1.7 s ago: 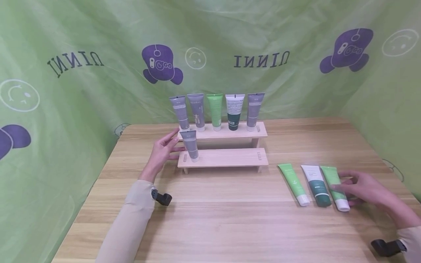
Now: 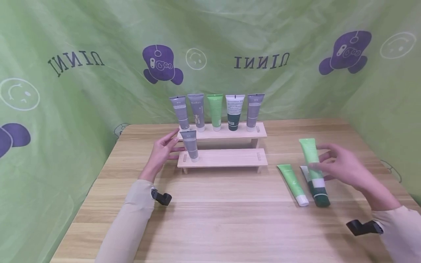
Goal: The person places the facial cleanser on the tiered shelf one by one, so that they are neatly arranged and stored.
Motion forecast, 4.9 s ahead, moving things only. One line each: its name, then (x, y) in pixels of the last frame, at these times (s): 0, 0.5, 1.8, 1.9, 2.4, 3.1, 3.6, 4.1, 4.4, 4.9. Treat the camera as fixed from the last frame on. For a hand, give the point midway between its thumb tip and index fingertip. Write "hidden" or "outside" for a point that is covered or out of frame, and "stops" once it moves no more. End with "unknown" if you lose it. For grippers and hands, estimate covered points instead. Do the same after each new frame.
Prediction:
light green cleanser tube: (312, 162) (283, 149) (221, 142) (219, 143) (214, 143) (210, 145) stops
right hand: (314, 156) (285, 144) (223, 139) (221, 140) (215, 141) (211, 143) (211, 143) (211, 143) (215, 144) (239, 146)

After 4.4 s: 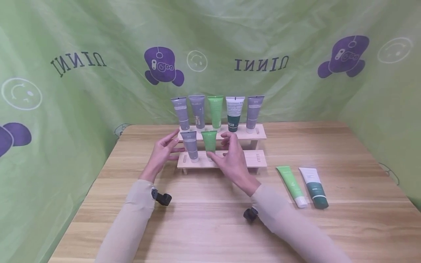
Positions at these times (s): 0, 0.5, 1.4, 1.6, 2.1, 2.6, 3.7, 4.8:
right hand: (215, 145) (239, 147) (307, 162) (319, 167) (334, 180) (328, 186) (316, 184) (320, 180)

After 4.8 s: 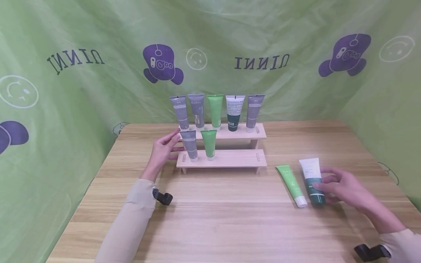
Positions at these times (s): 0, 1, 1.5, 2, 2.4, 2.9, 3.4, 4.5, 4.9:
white and dark green cleanser tube: (313, 181) (280, 156) (258, 148) (240, 144) (232, 144) (230, 145) stops
right hand: (319, 179) (284, 155) (262, 148) (244, 144) (236, 142) (233, 143) (232, 145) (236, 148) (250, 149)

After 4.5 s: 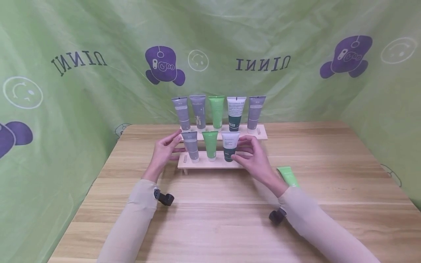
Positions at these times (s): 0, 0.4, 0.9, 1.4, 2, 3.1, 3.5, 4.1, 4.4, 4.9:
light green cleanser tube: (289, 178) (289, 178) (289, 178) (289, 178) (289, 178) (298, 183) (298, 183) (296, 172) (293, 164) (279, 151)
right hand: (237, 149) (251, 150) (279, 156) (302, 169) (302, 181) (294, 183) (295, 183) (291, 171) (285, 162) (274, 149)

